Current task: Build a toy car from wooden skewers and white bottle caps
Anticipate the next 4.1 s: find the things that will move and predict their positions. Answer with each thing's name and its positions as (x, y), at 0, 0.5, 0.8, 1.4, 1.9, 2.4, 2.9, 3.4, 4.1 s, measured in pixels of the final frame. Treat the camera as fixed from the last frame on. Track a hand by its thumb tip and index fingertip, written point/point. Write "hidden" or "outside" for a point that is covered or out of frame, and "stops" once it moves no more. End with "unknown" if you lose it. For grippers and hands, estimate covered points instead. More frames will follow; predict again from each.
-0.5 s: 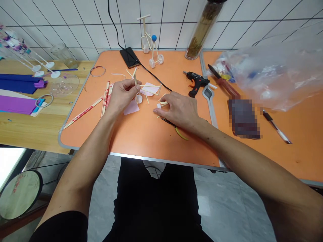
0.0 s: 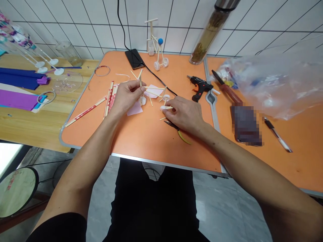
short wooden stick: (168, 108) (172, 107) (173, 107) (186, 89) (179, 94) (174, 88) (171, 88) (168, 93) (167, 92)
short wooden stick: hidden (172, 105) (173, 105) (193, 90) (185, 90) (179, 86) (181, 88) (179, 90) (177, 90)
right hand: (168, 107)/(166, 107) (172, 108)/(169, 108) (171, 109)/(169, 108) (185, 91)/(178, 96) (179, 91)/(172, 97) (171, 88)/(168, 94) (170, 90)/(171, 94) (166, 93)/(169, 96) (165, 94)/(166, 96)

